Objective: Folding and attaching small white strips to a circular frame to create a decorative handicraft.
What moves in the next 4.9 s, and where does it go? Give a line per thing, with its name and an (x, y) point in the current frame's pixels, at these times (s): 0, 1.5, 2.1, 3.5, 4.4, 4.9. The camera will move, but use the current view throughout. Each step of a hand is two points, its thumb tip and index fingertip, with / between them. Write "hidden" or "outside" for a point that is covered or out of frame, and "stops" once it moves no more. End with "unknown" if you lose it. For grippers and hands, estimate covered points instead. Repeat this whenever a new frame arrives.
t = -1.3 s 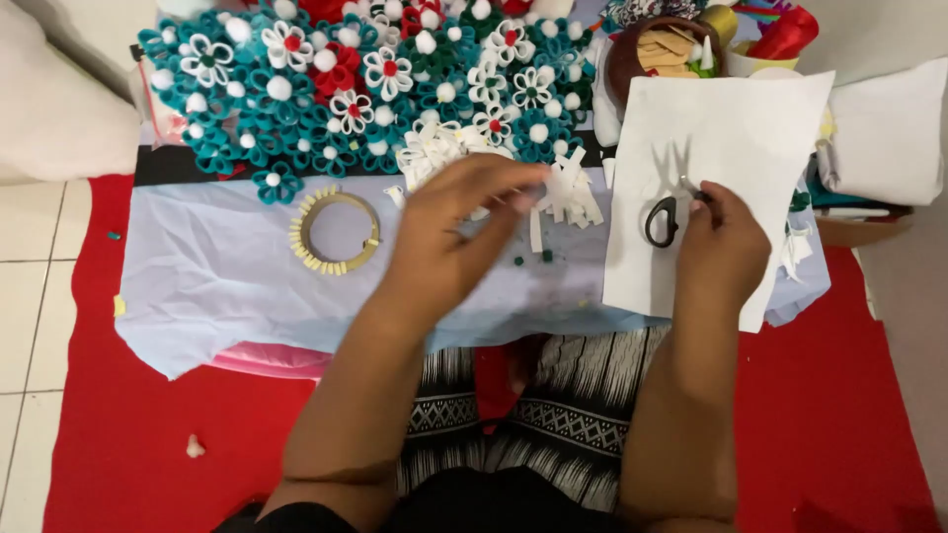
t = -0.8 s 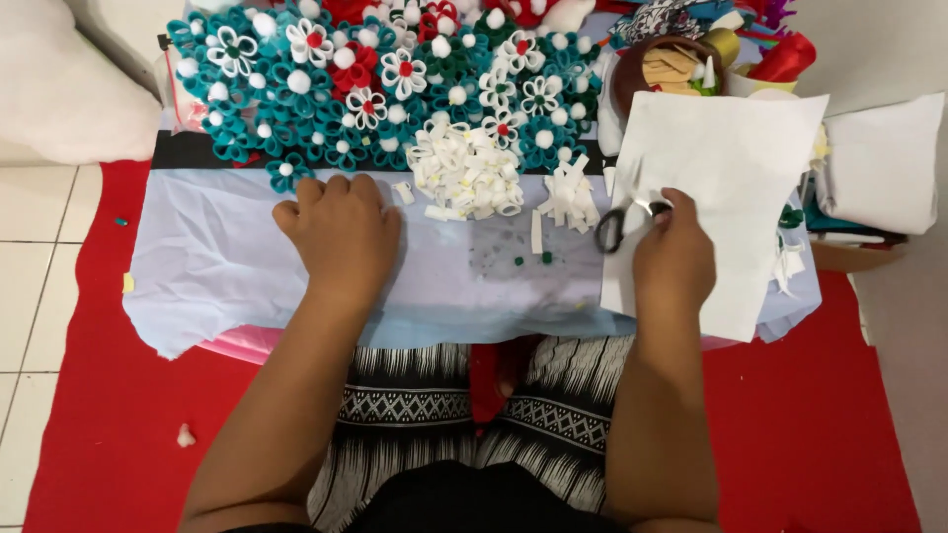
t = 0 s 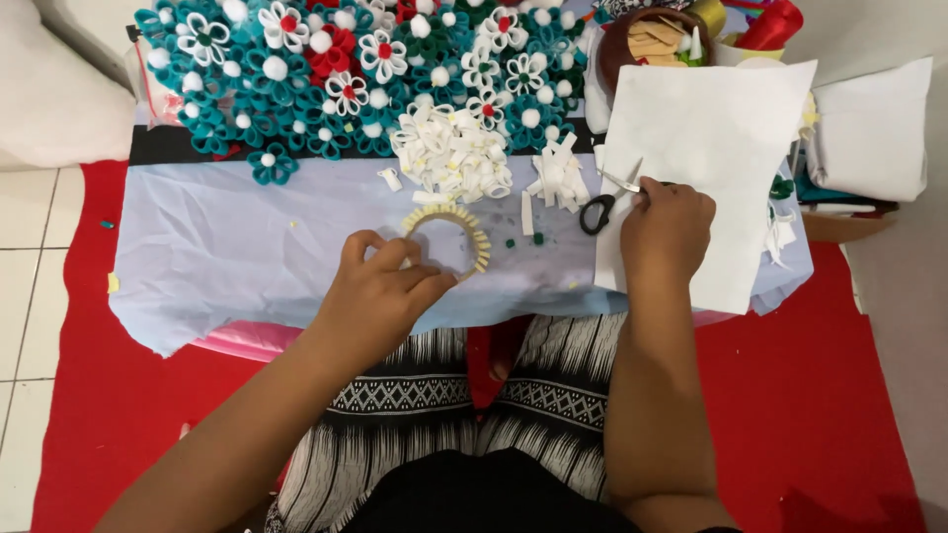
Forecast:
black-handled scissors: (618, 192) (607, 171) stops
tape ring with yellow tabs: (444, 244) (494, 247) stops
small white felt strip: hidden (560, 194) (560, 146) (501, 125) (500, 132) (496, 132)
left hand: (435, 272)/(451, 276) (451, 268)/(468, 256) (468, 137)/(478, 120) (495, 119)/(494, 97) (499, 135)/(497, 115) (504, 138)/(499, 120)
right hand: (644, 200)/(643, 187) (566, 200)/(559, 187) (573, 140)/(567, 127) (506, 136)/(522, 102) (514, 137)/(510, 138) (508, 142)/(505, 138)

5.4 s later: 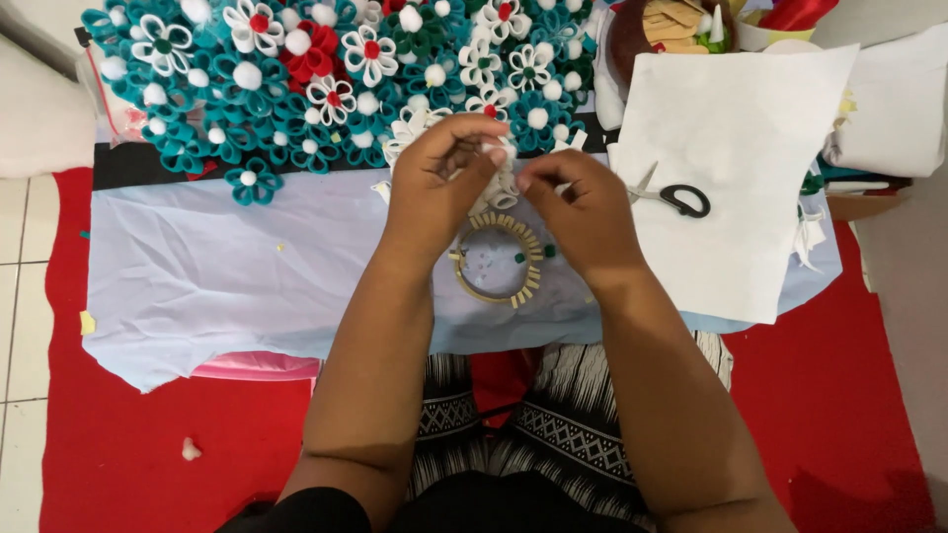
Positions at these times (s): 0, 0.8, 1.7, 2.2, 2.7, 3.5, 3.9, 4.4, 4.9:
tape ring with yellow tabs: (498, 259) (491, 261) (490, 244) (476, 252) stops
small white felt strip: (502, 151) (478, 139) (496, 149) (490, 145) (502, 150) (509, 152) (508, 143) (510, 152) (511, 154)
left hand: (505, 153)/(508, 129) (477, 144)/(480, 124) (486, 141)/(510, 131) (491, 148)/(506, 126) (503, 149)/(498, 119) (514, 152)/(515, 125) (510, 145)/(507, 115) stops
right hand: (524, 178)/(520, 182) (484, 220)/(471, 215) (521, 193)/(505, 191) (535, 173)/(526, 169) (529, 156)/(524, 147) (528, 151)/(527, 140) (523, 152)/(516, 135) (521, 159)/(516, 155) (529, 156)/(518, 156)

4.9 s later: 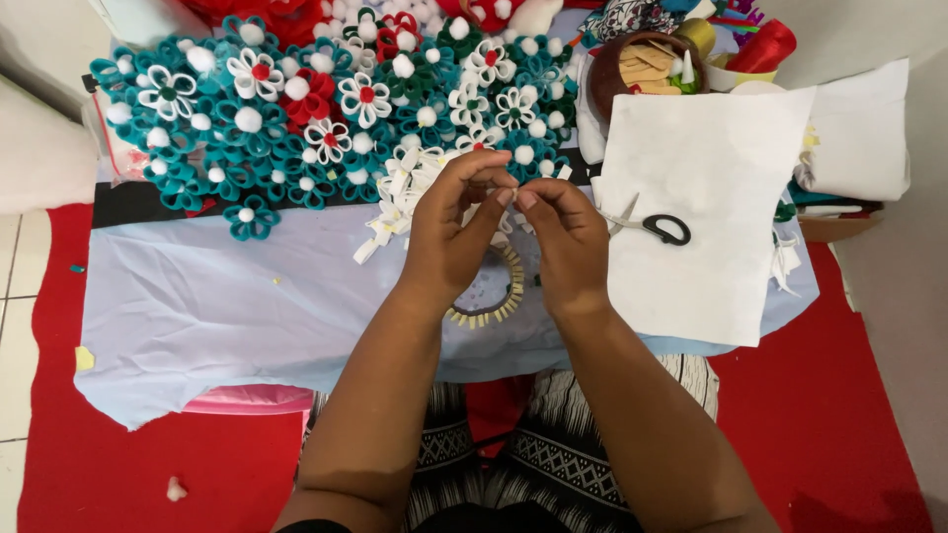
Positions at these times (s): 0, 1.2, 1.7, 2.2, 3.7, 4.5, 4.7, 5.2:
small white felt strip: (512, 194) (426, 160) hidden hidden hidden hidden hidden hidden
small white felt strip: hidden hidden hidden (544, 187) (518, 207) (509, 186) (501, 187) (508, 190)
left hand: (508, 190)/(510, 158) (433, 161)/(436, 137) (479, 176)/(498, 172) (480, 176)/(501, 169) (511, 202)/(501, 142) (511, 202)/(494, 136) (506, 196)/(493, 140) (510, 199)/(501, 151)
right hand: (529, 196)/(518, 196) (532, 231)/(522, 223) (532, 216)/(528, 206) (554, 196)/(554, 191) (530, 195)/(516, 198) (531, 190)/(509, 188) (510, 205)/(521, 178) (524, 191)/(519, 192)

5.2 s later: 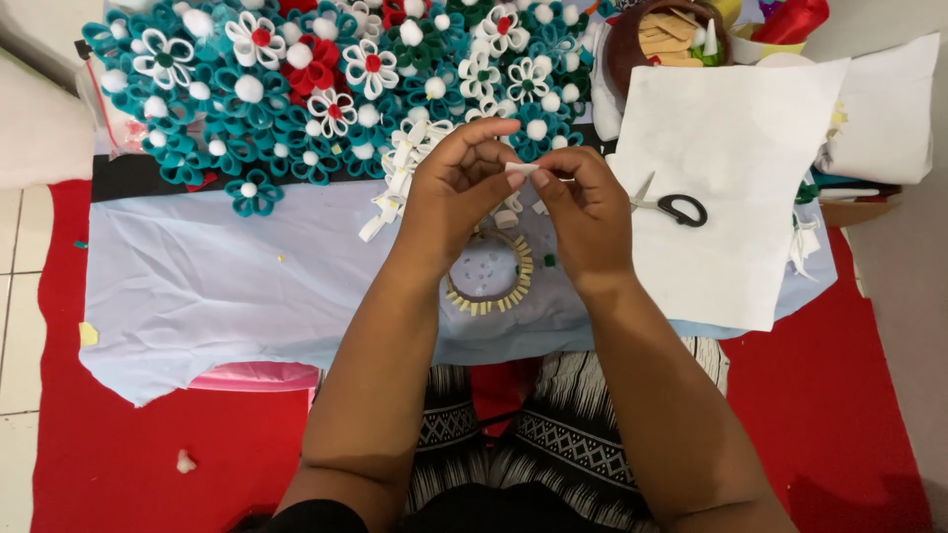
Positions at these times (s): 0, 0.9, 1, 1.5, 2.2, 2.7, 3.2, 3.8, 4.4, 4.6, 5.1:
left hand: (523, 179)/(515, 128) (514, 181)/(524, 142) (515, 182)/(524, 142) (517, 176)/(517, 135) (521, 182)/(519, 135) (523, 179)/(517, 135) (526, 173)/(520, 133) (525, 172)/(522, 134) (526, 177)/(524, 140) (528, 181)/(529, 141) (489, 156)/(495, 125)
right hand: (537, 171)/(532, 171) (535, 221)/(525, 231) (537, 214)/(525, 223) (547, 181)/(543, 177) (539, 175)/(536, 174) (540, 178)/(535, 172) (538, 175)/(534, 173) (538, 173)/(529, 173) (538, 175)/(533, 169) (538, 177)/(534, 172) (584, 173)/(583, 168)

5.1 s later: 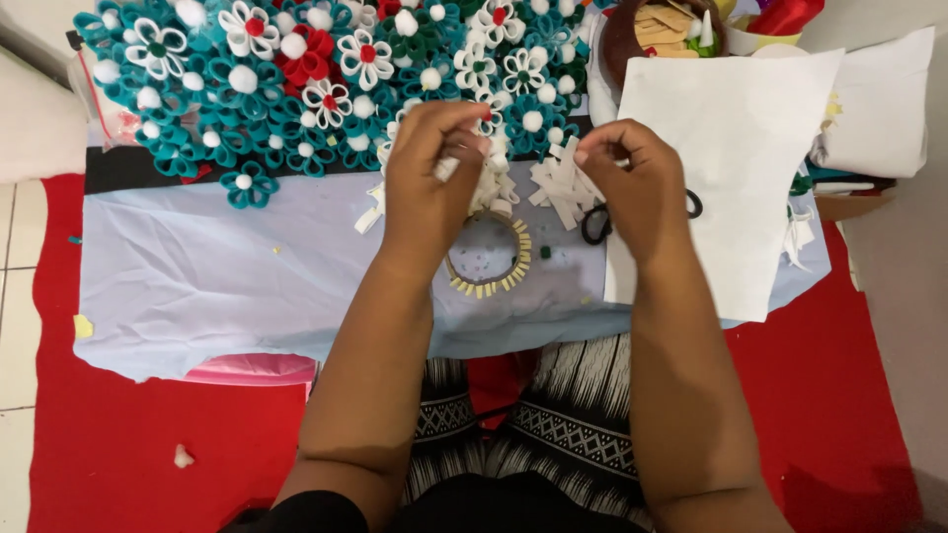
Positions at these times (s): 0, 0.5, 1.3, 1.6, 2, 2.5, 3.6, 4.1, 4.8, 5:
small white felt strip: hidden hidden hidden hidden (565, 154) (525, 165) (515, 147) (520, 155) stops
left hand: (482, 137)/(488, 104) (516, 186)/(527, 155) (509, 202)/(532, 192) (511, 197)/(534, 188) (526, 169)/(534, 128) (517, 165)/(493, 89) (504, 150)/(462, 75) (523, 167)/(491, 94) (522, 162)/(481, 91) (521, 164)/(480, 89)
right hand: (581, 155)/(579, 150) (531, 210)/(526, 221) (593, 155)/(604, 123) (561, 167)/(575, 128) (576, 151)/(595, 114) (548, 174)/(568, 110) (550, 161)/(555, 144) (526, 167)/(564, 134) (540, 162)/(535, 158) (539, 160)/(536, 157)

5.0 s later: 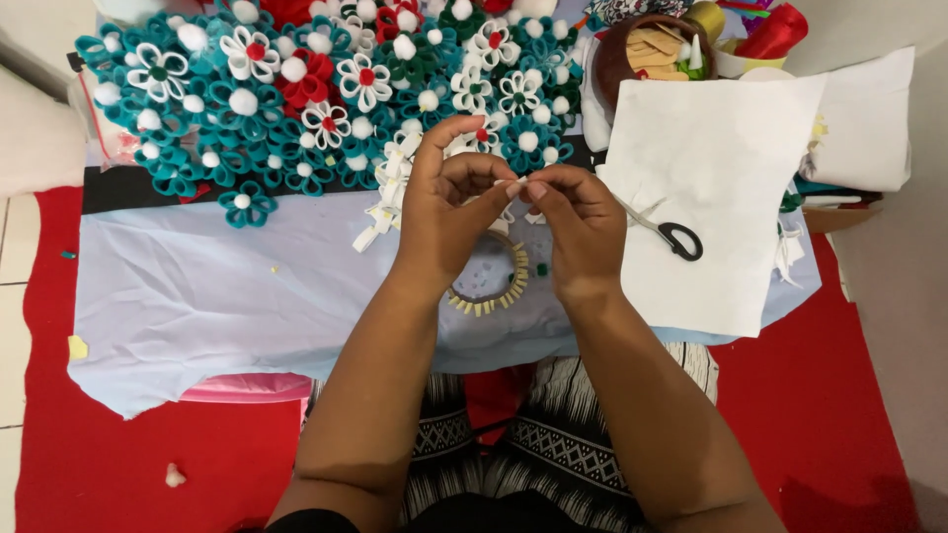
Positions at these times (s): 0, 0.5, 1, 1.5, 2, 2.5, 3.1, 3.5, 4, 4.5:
small white felt strip: (514, 184) (515, 186) (519, 179) (523, 184) (527, 189) (529, 208) (421, 139) (432, 153) hidden hidden
left hand: (520, 189)/(481, 118) (522, 194)/(489, 119) (520, 185)/(502, 134) (519, 186)/(501, 127) (525, 185)/(528, 152) (538, 211)/(537, 158) (433, 147)/(425, 123) (452, 155)/(458, 131) (500, 211)/(520, 207) (506, 217)/(528, 214)
right hand: (537, 184)/(534, 181) (538, 184)/(536, 178) (533, 185)/(532, 182) (533, 189)/(527, 190) (540, 182)/(532, 189) (539, 204)/(537, 205) (530, 239)/(532, 246) (534, 238)/(529, 250) (543, 223)/(536, 237) (618, 187)/(613, 154)

